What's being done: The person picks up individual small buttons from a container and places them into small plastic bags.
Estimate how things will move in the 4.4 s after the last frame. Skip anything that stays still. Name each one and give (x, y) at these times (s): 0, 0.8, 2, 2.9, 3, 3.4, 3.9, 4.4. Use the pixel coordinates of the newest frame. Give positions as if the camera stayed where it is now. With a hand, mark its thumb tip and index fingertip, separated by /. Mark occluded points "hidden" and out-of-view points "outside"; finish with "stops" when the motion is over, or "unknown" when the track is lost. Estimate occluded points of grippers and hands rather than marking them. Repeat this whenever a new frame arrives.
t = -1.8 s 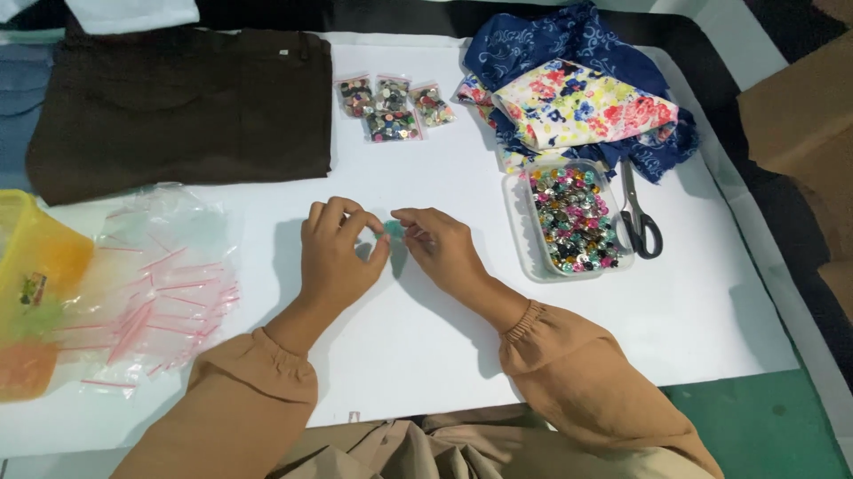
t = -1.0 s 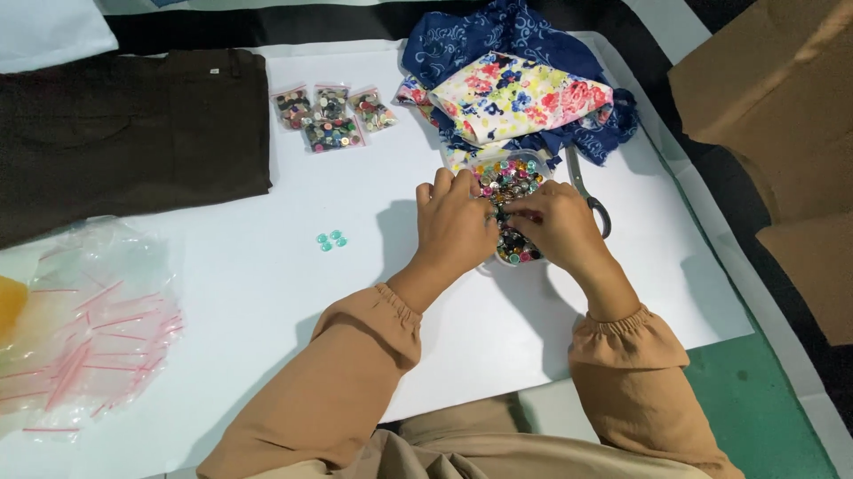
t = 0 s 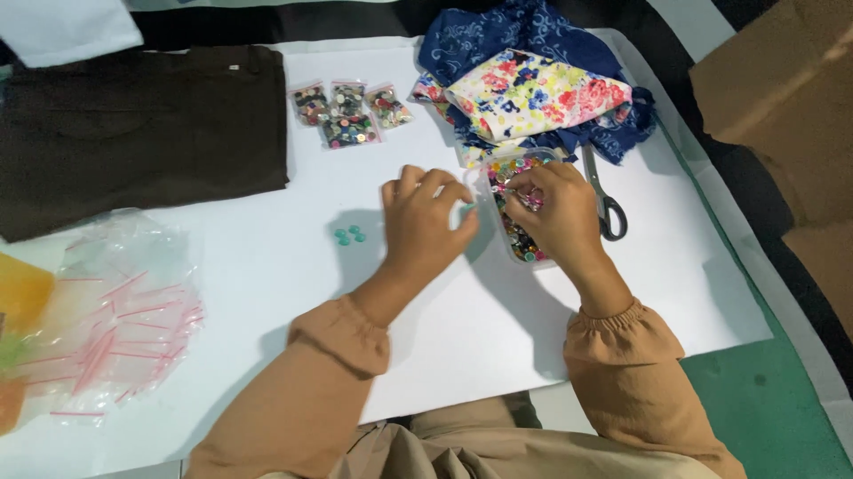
turquoise button: (467, 209) (344, 249) stops
turquoise button: hidden hidden hidden hidden hidden hidden (405, 244) (360, 256)
left hand: (470, 212)/(464, 205) (341, 257)/(338, 251) (535, 234)/(540, 219) (564, 204)/(564, 206) (568, 205)/(565, 206) (545, 199)/(544, 195) (348, 253)/(350, 253) (343, 265)/(341, 265)
right hand: (508, 197)/(512, 188) (369, 251)/(362, 241) (595, 229)/(587, 216) (587, 225)/(582, 215) (586, 225)/(582, 215) (582, 215)/(578, 206) (406, 251)/(403, 240) (368, 261)/(362, 252)

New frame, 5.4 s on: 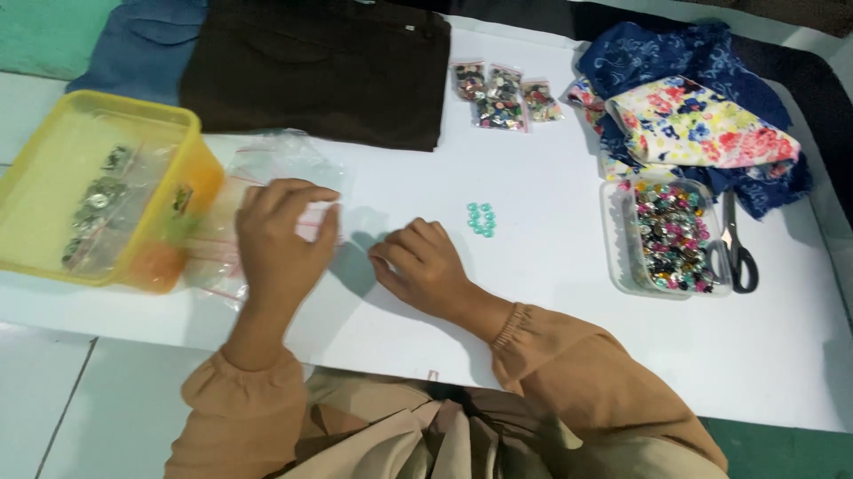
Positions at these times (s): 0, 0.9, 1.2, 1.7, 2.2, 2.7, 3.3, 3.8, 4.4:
small clear zip bag: hidden (293, 226) (302, 221) (434, 153) (458, 163) (457, 179) (464, 183) (452, 173) (449, 172)
left hand: (331, 208)/(334, 198) (291, 219)/(290, 212) (296, 206)/(289, 205) (432, 144)/(429, 141) (467, 163)/(455, 164) (452, 179)/(452, 182) (491, 204)/(482, 161) (471, 182)/(456, 143) (471, 182)/(454, 147)
right hand: (374, 255)/(372, 252) (316, 214)/(302, 212) (320, 209)/(307, 202) (441, 140)/(444, 107) (484, 157)/(482, 136) (466, 177)/(464, 169) (472, 193)/(467, 178) (495, 171)/(487, 163) (487, 209)/(479, 198)

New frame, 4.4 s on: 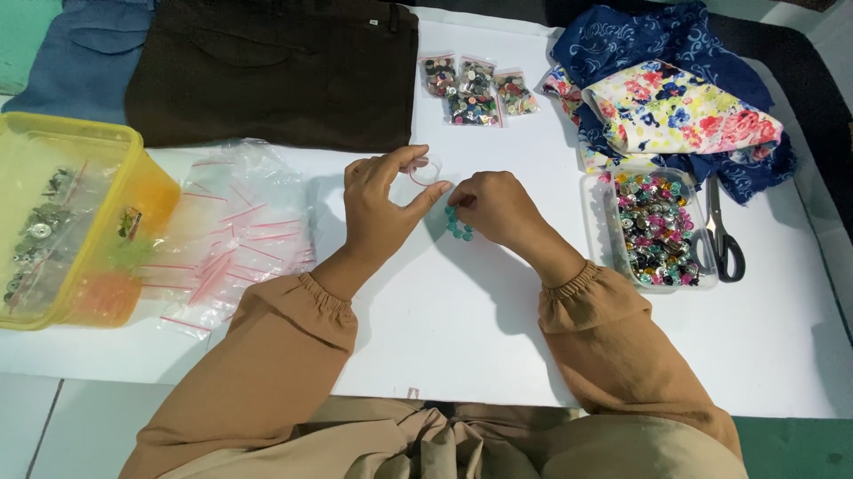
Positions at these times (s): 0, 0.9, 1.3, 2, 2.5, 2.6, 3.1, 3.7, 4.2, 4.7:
left hand: (445, 186)/(423, 150) (447, 187)/(426, 150) (451, 190)/(432, 154) (453, 193)/(433, 155) stops
right hand: (465, 211)/(457, 200) (456, 216)/(446, 202) (458, 166)/(456, 147) (470, 206)/(465, 197) (482, 215)/(472, 208) (485, 222)/(470, 211) (483, 215)/(468, 203) (470, 182)/(465, 163) (469, 238)/(463, 220) (466, 209)/(468, 194)

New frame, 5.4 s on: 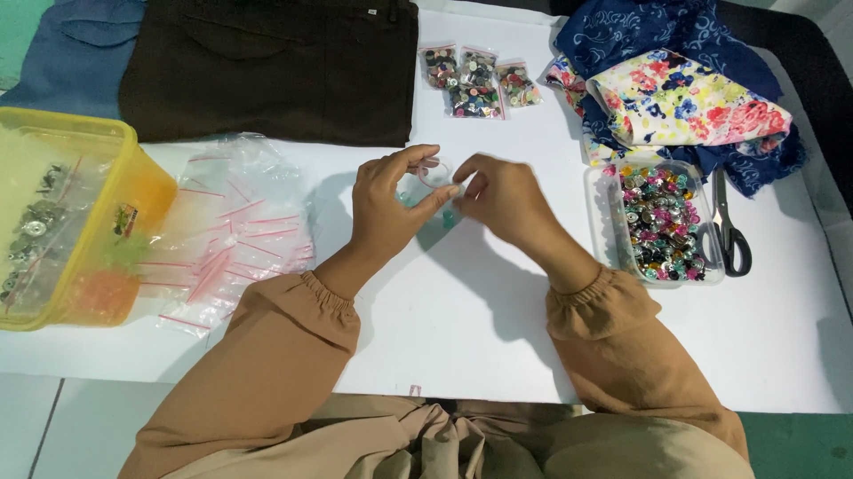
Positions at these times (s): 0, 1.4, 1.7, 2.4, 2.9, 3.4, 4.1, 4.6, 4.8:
small clear zip bag: (425, 181) (430, 186) (424, 188) (424, 208) (140, 226) (63, 224) (74, 230) hidden hidden
left hand: (455, 189)/(435, 149) (458, 198)/(440, 152) (456, 190)/(445, 150) (439, 206)/(425, 174) (100, 202)/(35, 165) (11, 217)/outside (4, 217)/outside (287, 217)/(288, 180) (440, 216)/(452, 183)
right hand: (464, 204)/(459, 181) (445, 175)/(449, 155) (434, 186)/(445, 178) (432, 185)/(422, 148) (166, 244)/(154, 177) (73, 201)/(62, 195) (87, 177)/(80, 164) (403, 193)/(400, 187) (486, 193)/(482, 188)

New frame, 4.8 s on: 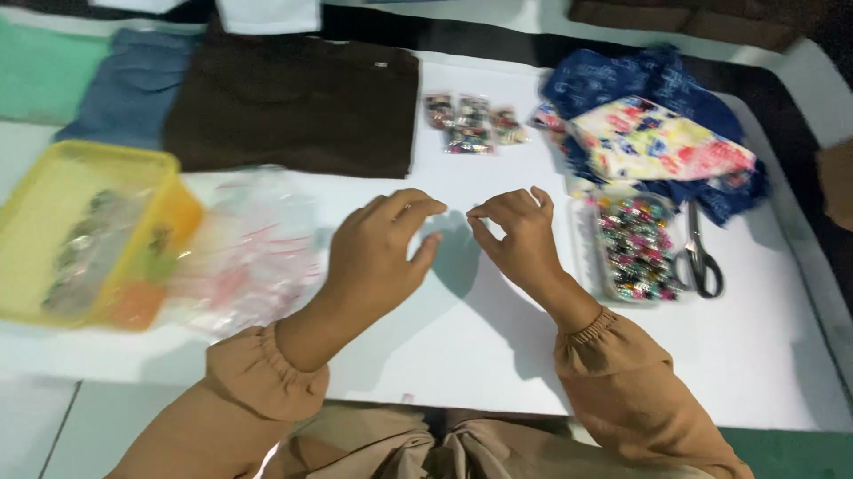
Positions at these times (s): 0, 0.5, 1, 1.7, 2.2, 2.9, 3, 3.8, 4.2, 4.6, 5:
dark round button: hidden hidden hidden hidden hidden (613, 214) (588, 212) (458, 222) (460, 218) stops
left hand: (431, 238)/(441, 211) (607, 246)/(617, 232) (622, 242)/(630, 223) (618, 239)/(621, 233) (623, 235)/(623, 230) (607, 219)/(610, 216) (582, 219)/(586, 214) (444, 227)/(452, 223) (453, 218)/(464, 210) (576, 241)/(588, 232) (606, 231)/(607, 227)
right hand: (474, 220)/(471, 216) (679, 221)/(677, 219) (654, 236)/(651, 217) (639, 236)/(639, 223) (628, 237)/(631, 224) (668, 224)/(664, 211) (651, 210)/(650, 201) (468, 224)/(464, 218) (543, 208)/(540, 198) (636, 252)/(627, 244) (629, 239)/(621, 228)

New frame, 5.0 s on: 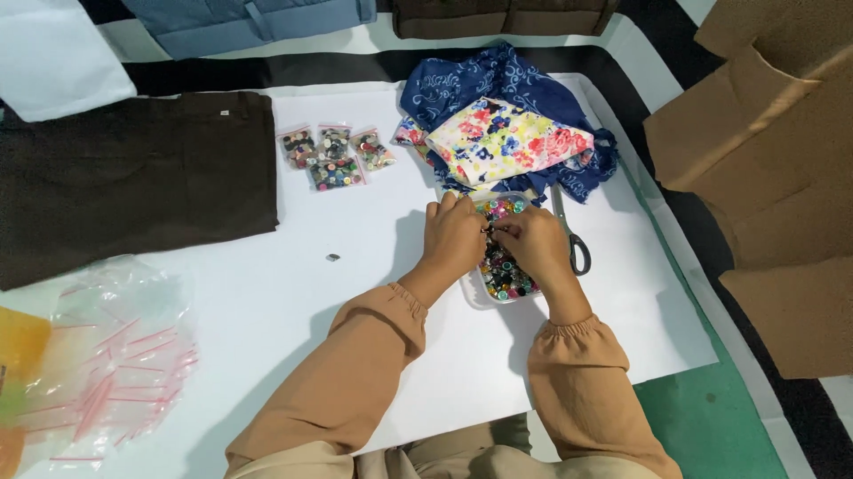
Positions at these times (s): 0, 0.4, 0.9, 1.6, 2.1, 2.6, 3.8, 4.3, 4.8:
dark round button: hidden hidden hidden hidden hidden (430, 224) (332, 269) stops
dark round button: hidden hidden hidden hidden hidden (487, 214) hidden (349, 258) (349, 258)
left hand: (482, 233)/(482, 229) (484, 232)/(483, 234) (486, 228)/(485, 232) (479, 222)/(487, 210) (476, 214)/(478, 218) (430, 227)/(426, 224) (357, 251)/(357, 246) (488, 241)/(491, 230) (502, 221)/(504, 216)
right hand: (503, 236)/(494, 227) (505, 226)/(502, 221) (508, 220)/(507, 214) (513, 216)/(514, 210) (509, 220)/(509, 214) (486, 213)/(487, 210) (426, 224)/(420, 215) (531, 215)/(529, 202) (515, 223)/(517, 213)

